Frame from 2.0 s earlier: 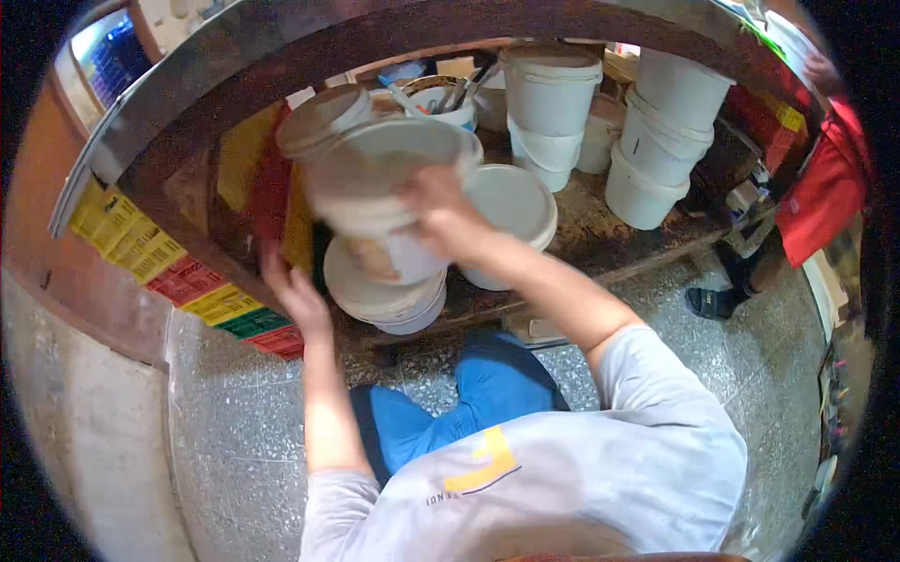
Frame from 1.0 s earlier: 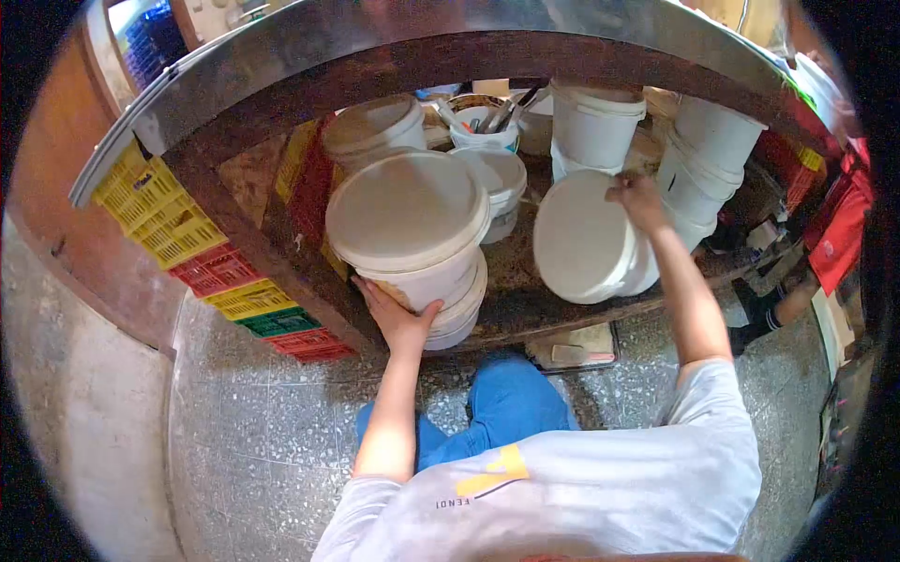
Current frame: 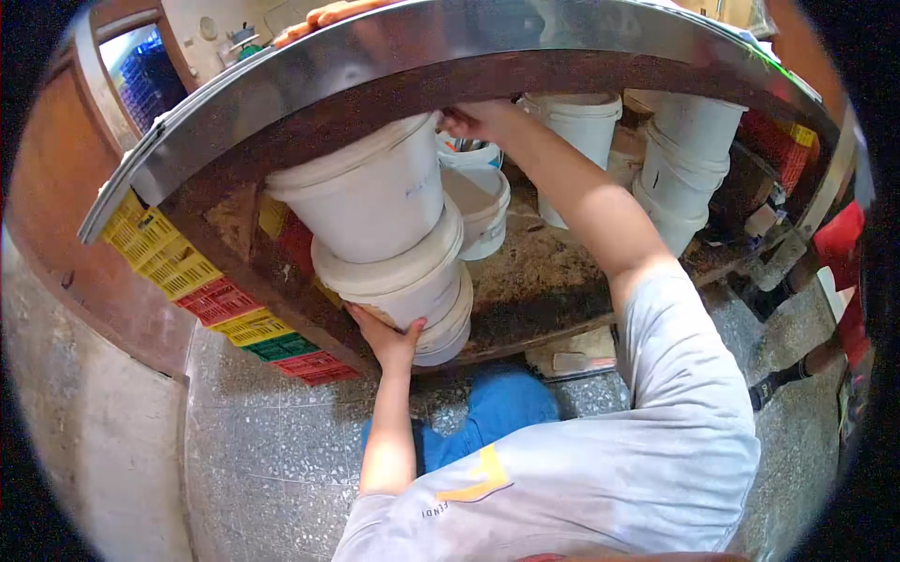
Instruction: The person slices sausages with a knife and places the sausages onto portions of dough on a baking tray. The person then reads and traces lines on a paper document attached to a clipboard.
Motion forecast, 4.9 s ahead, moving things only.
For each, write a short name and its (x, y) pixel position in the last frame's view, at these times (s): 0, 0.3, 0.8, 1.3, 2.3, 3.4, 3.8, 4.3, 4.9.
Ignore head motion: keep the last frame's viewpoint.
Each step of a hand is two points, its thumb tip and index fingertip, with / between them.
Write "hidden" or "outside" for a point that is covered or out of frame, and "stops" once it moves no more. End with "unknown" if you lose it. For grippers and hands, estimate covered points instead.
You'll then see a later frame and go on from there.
kitchen knife: hidden hidden hidden hidden hidden (616, 347) (664, 27) outside outside
right hand: (445, 107)/(432, 106) (494, 141)/(489, 137) (194, 200)/(189, 202) (196, 248)/(192, 256) (263, 183)/(253, 195) (652, 384)/(651, 371) (700, 48)/(679, 34) outside outside

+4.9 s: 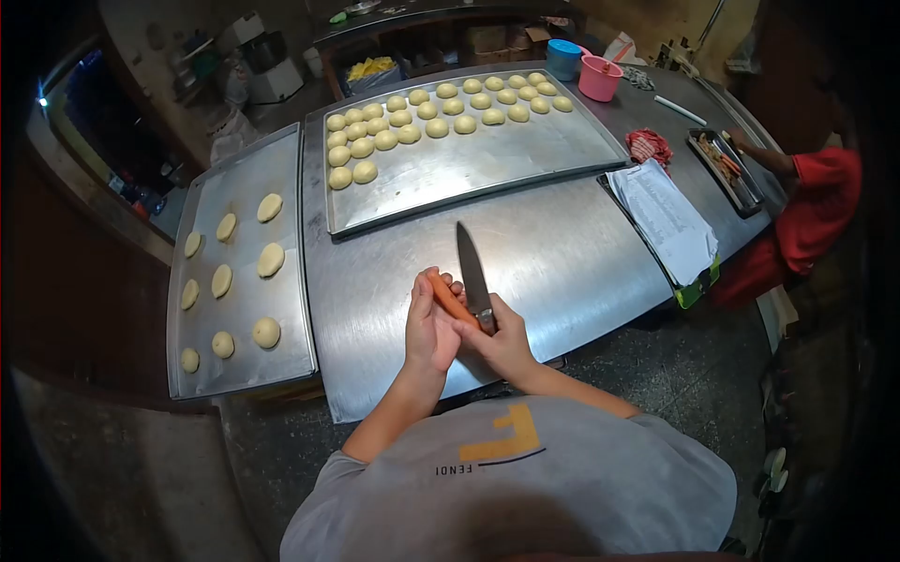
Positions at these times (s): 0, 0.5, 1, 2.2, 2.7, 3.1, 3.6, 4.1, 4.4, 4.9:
kitchen knife: (475, 281) (443, 288) (424, 301) (416, 316) (412, 320) (410, 324) (465, 290) (509, 281) (483, 295) (426, 319)
orange sausage: (451, 301) (409, 290) (367, 310) (405, 327) (404, 331) (397, 332) (385, 335) (375, 338) stops
orange sausage: (419, 315) (419, 315) (419, 315) (419, 315) (419, 315) (419, 315) (419, 315) (424, 300) (403, 317) (399, 341)
left hand: (412, 278)/(435, 269) (359, 261)/(393, 261) (303, 298)/(361, 295) (366, 308)/(409, 313) (361, 307)/(404, 312) (342, 308)/(388, 303) (347, 297)/(362, 305) (423, 301)/(414, 295) (403, 300)/(394, 292) (351, 322)/(380, 322)
right hand: (463, 317)/(467, 302) (464, 330)/(454, 296) (456, 343)/(443, 297) (451, 365)/(430, 321) (454, 363)/(425, 323) (450, 367)/(421, 328) (475, 334)/(472, 288) (514, 321)/(519, 278) (481, 338)/(485, 287) (456, 363)/(434, 316)

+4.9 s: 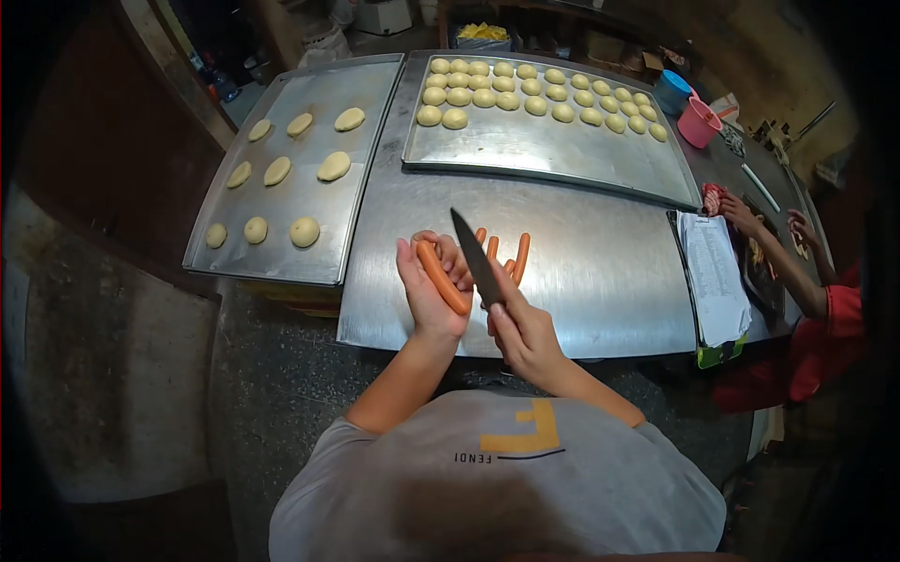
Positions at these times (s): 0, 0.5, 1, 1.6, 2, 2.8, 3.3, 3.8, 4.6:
kitchen knife: (480, 264) (468, 279) (465, 283) (459, 286) (479, 299) (561, 261) (586, 273) (496, 261) (475, 277)
orange sausage: (443, 277) (451, 281) (454, 285) (454, 286) (453, 278) (392, 249) (402, 262) stops
orange sausage: (480, 239) (480, 239) (480, 239) (480, 239) (480, 239) (480, 239) (474, 222) (483, 279) (468, 278)
left hand: (404, 241)/(433, 251) (403, 248)/(445, 259) (413, 250)/(452, 270) (417, 253)/(454, 272) (442, 257)/(462, 269) (425, 240)/(407, 229) (480, 231)/(482, 227) (452, 238)/(480, 251) (425, 246)/(464, 266)
right hand: (491, 319)/(489, 264) (495, 335)/(482, 287) (495, 334)/(481, 288) (493, 336)/(473, 291) (485, 331)/(475, 289) (553, 293)/(568, 255) (573, 305)/(591, 269) (503, 305)/(521, 252) (505, 330)/(492, 285)

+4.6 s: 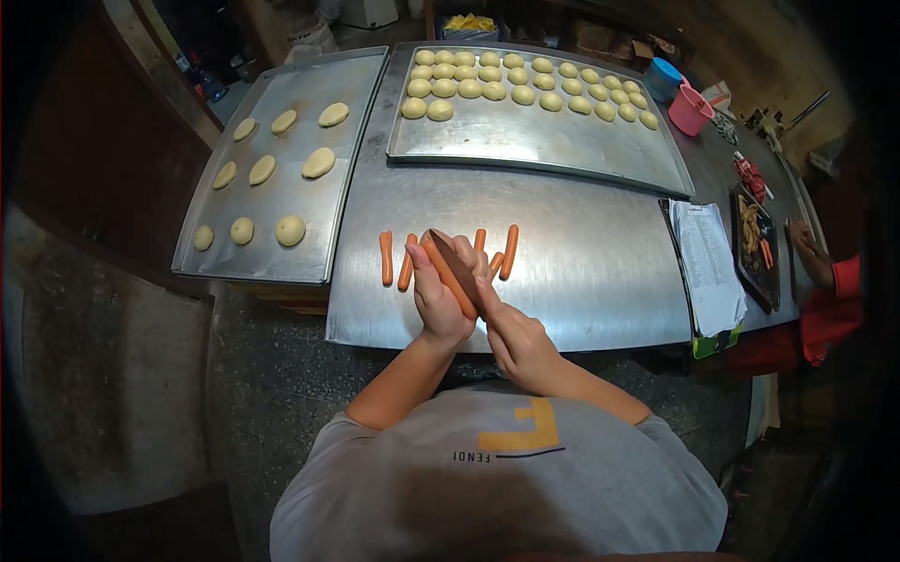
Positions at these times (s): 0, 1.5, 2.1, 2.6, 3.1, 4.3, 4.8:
kitchen knife: (460, 273) (463, 297) (586, 256) (546, 260) (477, 263) (473, 277) (490, 283)
orange sausage: (449, 277) (452, 297) (415, 248) (400, 230) stops
orange sausage: (480, 244) (480, 244) (480, 244) (470, 236) (452, 266) (470, 279) (489, 283)
left hand: (406, 243)/(448, 263) (430, 259)/(451, 266) (436, 205)/(420, 198) (469, 206)/(489, 216) (413, 221)/(446, 238) (443, 238)/(479, 262) (463, 247)/(493, 255)
right hand: (492, 326)/(477, 281) (475, 342)/(462, 294) (577, 287)/(598, 247) (533, 305)/(561, 251) (494, 323)/(491, 271) (500, 327)/(488, 280) (499, 333)/(499, 284)

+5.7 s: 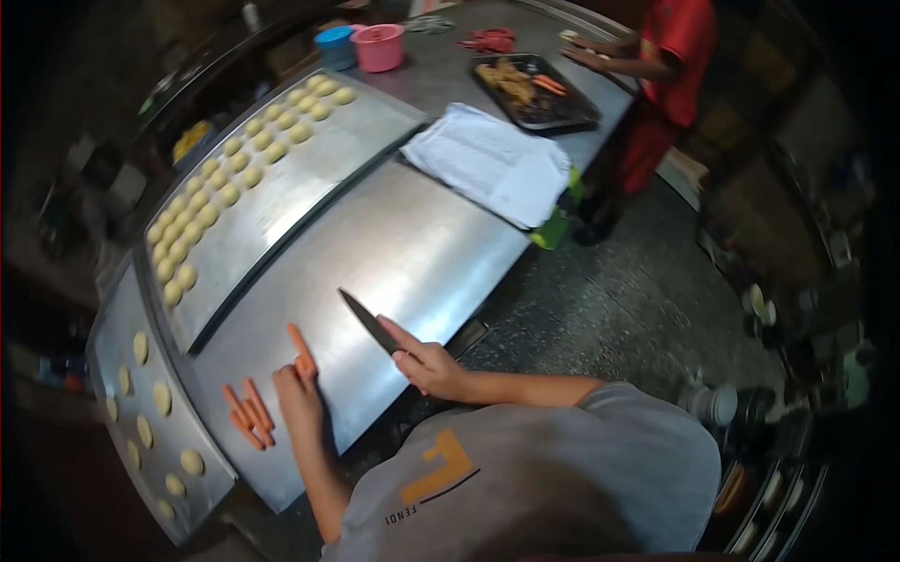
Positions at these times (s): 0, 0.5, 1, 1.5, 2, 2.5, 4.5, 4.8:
kitchen knife: (374, 326) (382, 273) (479, 224) (592, 115) (575, 133) (571, 128) stops
orange sausage: (301, 370) (277, 364) (393, 234) (471, 182) (468, 179) (461, 184) stops
left hand: (311, 373)/(300, 372) (256, 351)/(264, 348) (318, 276)/(337, 271) (416, 224)/(419, 227) stops
right hand: (401, 350)/(390, 307) (402, 300)/(400, 274) (492, 249)/(472, 220) (582, 114)/(565, 117) (561, 133)/(555, 137) (563, 124)/(555, 129) (549, 127)/(544, 131) (549, 126)/(544, 130)

